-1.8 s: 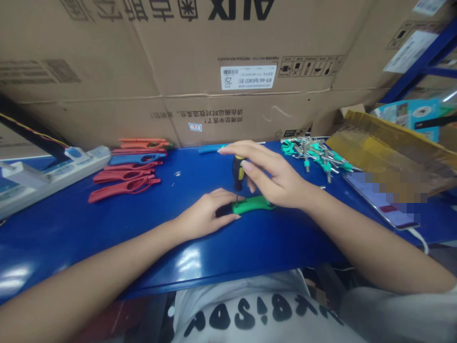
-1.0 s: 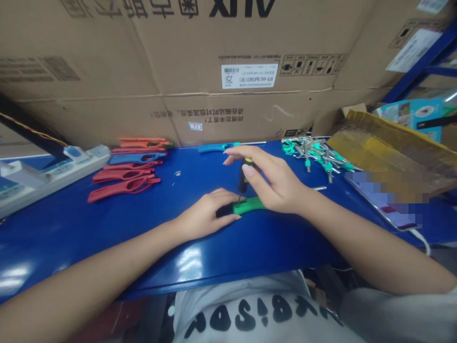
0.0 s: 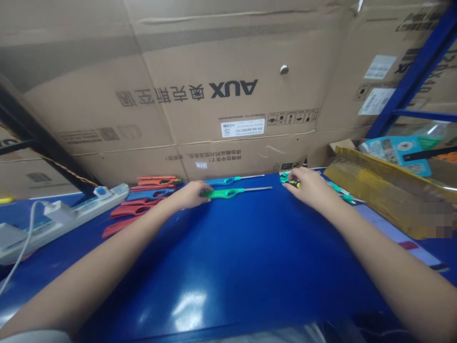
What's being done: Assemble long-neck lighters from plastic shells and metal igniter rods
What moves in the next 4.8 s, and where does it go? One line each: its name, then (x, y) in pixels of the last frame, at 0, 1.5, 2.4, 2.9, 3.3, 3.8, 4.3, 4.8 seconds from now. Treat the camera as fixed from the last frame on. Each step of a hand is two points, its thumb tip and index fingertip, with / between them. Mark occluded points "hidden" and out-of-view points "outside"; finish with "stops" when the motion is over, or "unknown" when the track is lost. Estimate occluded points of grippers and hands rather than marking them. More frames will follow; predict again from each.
black and yellow screwdriver: (293, 183) hidden hidden (287, 197) stops
orange-red lighter cover shell half: (156, 179) (160, 181) (155, 168) (219, 253) (218, 247) (224, 229) (231, 227) (231, 216)
orange-red lighter base shell half: (156, 182) (159, 183) (156, 169) (237, 254) (241, 243) (241, 242) (237, 244) (236, 243)
left hand: (209, 200)/(212, 194) (169, 183)/(164, 180) (164, 170)/(163, 173) (235, 213)/(234, 224) (238, 231)/(238, 219) (222, 239)/(224, 216) (227, 229)/(232, 223) (217, 239)/(233, 230)
right hand: (286, 183)/(288, 181) (268, 193)/(264, 184) (268, 195)/(261, 185) (243, 218)/(239, 213) (247, 219)/(247, 209) (258, 224)/(258, 220) (255, 234)/(263, 234) (317, 189)/(310, 184)

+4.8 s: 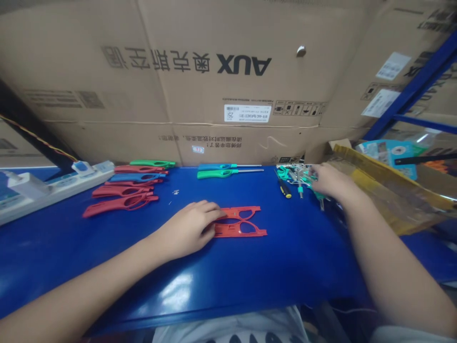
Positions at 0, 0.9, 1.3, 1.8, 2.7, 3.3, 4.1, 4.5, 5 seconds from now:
orange-red lighter base shell half: (236, 230) (226, 218) (226, 217) (227, 217) (227, 218) (227, 218) (227, 220) (227, 221) (227, 226)
metal igniter rod with teal collar and wires: hidden (274, 186) (265, 199) (263, 214) (263, 219) (261, 219) (257, 219) (256, 219) (254, 221)
left hand: (213, 225)/(229, 217) (203, 216)/(218, 209) (225, 221)/(224, 215) (224, 213)/(221, 211) (221, 217)/(224, 214) (221, 216)/(224, 216) (220, 214)/(223, 213) (221, 216)/(224, 213) (222, 222)/(224, 222)
right hand: (313, 184)/(306, 178) (271, 189)/(267, 188) (258, 201)/(255, 200) (257, 214)/(252, 217) (258, 219)/(258, 225) (248, 223)/(243, 219) (242, 225)/(236, 223) (243, 228)/(236, 223) (243, 230)/(237, 227)

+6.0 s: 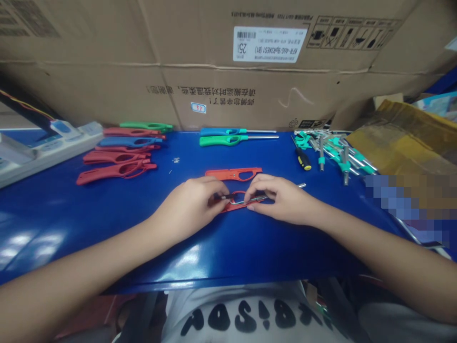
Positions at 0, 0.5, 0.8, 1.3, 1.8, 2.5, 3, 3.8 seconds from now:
right hand: (251, 206)/(246, 203) (252, 205)/(245, 202) (253, 206)/(246, 202) (251, 205)/(246, 203) (251, 205)/(247, 203) (257, 200)/(252, 201) (258, 198)/(254, 200) (262, 203)/(258, 199)

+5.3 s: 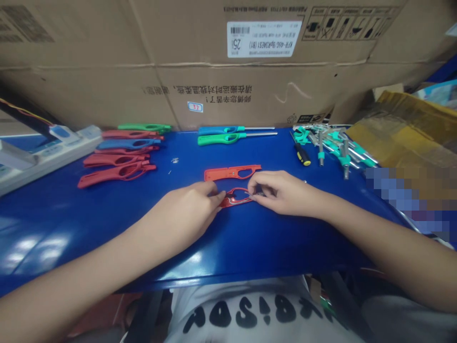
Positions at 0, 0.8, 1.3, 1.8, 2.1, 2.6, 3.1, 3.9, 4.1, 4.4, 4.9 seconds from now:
metal igniter rod with teal collar and wires: (267, 192) (266, 192) (266, 192) (267, 192) (267, 193) (267, 192) (272, 191) (274, 195) (274, 195) (274, 195) (277, 191)
left hand: (220, 204)/(221, 201) (226, 206)/(236, 198) (228, 205)/(239, 204) (228, 205)/(242, 204) (228, 206)/(242, 204) (228, 204)/(236, 196) (233, 209)/(242, 200) (233, 205)/(253, 201) (232, 206)/(253, 201) (231, 205)/(252, 199) (230, 205)/(250, 198)
right hand: (256, 197)/(253, 197) (251, 201)/(254, 197) (253, 196)/(255, 197) (253, 197)/(254, 198) (256, 199)/(251, 201) (256, 203)/(253, 200) (254, 193)/(253, 195) (266, 199)/(259, 203) (264, 200)/(259, 203) (267, 201)/(263, 202) (269, 191)/(271, 192)

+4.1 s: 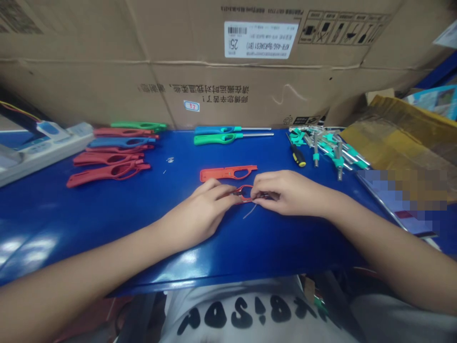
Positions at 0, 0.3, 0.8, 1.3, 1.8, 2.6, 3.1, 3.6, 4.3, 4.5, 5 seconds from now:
metal igniter rod with teal collar and wires: (270, 195) (270, 196) (272, 192) (281, 191) (281, 191) (281, 191) (281, 191) (281, 191) (281, 191) hidden hidden
small teal plastic trigger: hidden hidden hidden hidden hidden (315, 138) (278, 167) (272, 168) (250, 190) stops
left hand: (227, 207)/(249, 201) (227, 206)/(248, 200) (225, 206)/(245, 199) (225, 204)/(243, 199) (226, 202)/(242, 199) (225, 203)/(238, 196) (226, 202)/(239, 195) (226, 204)/(237, 190) (225, 203)/(234, 194) (225, 205)/(234, 196) (226, 207)/(236, 197)
right hand: (259, 201)/(254, 203) (262, 202)/(258, 202) (264, 191)/(266, 193) (276, 169)/(276, 162) (307, 152)/(308, 142) (309, 142)/(307, 141) (287, 168)/(275, 163) (276, 169)/(278, 168) (258, 189)/(258, 192) stops

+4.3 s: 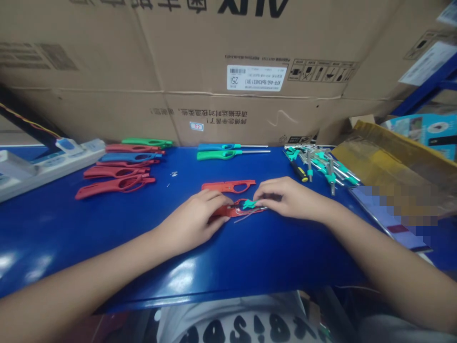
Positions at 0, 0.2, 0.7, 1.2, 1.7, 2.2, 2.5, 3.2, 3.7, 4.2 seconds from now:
small teal plastic trigger: (248, 204) (246, 206) (246, 206) (242, 209) (239, 210) (239, 213) (239, 216) (235, 213) (233, 212) (237, 207)
left hand: (225, 217)/(234, 208) (226, 218)/(234, 209) (227, 220)/(236, 211) (226, 220)/(236, 210) (225, 221)/(235, 212) (230, 224)/(241, 202) (238, 218)/(241, 211) (232, 211)/(238, 202) (220, 221)/(235, 209) (221, 219)/(226, 216)
right hand: (256, 204)/(257, 206) (254, 207)/(255, 210) (256, 206)/(257, 209) (253, 208)/(252, 211) (254, 209)/(251, 213) (249, 215)/(248, 218) (247, 217)/(246, 217) (253, 216)/(250, 205) (254, 210)/(253, 211) (251, 210)/(255, 207)

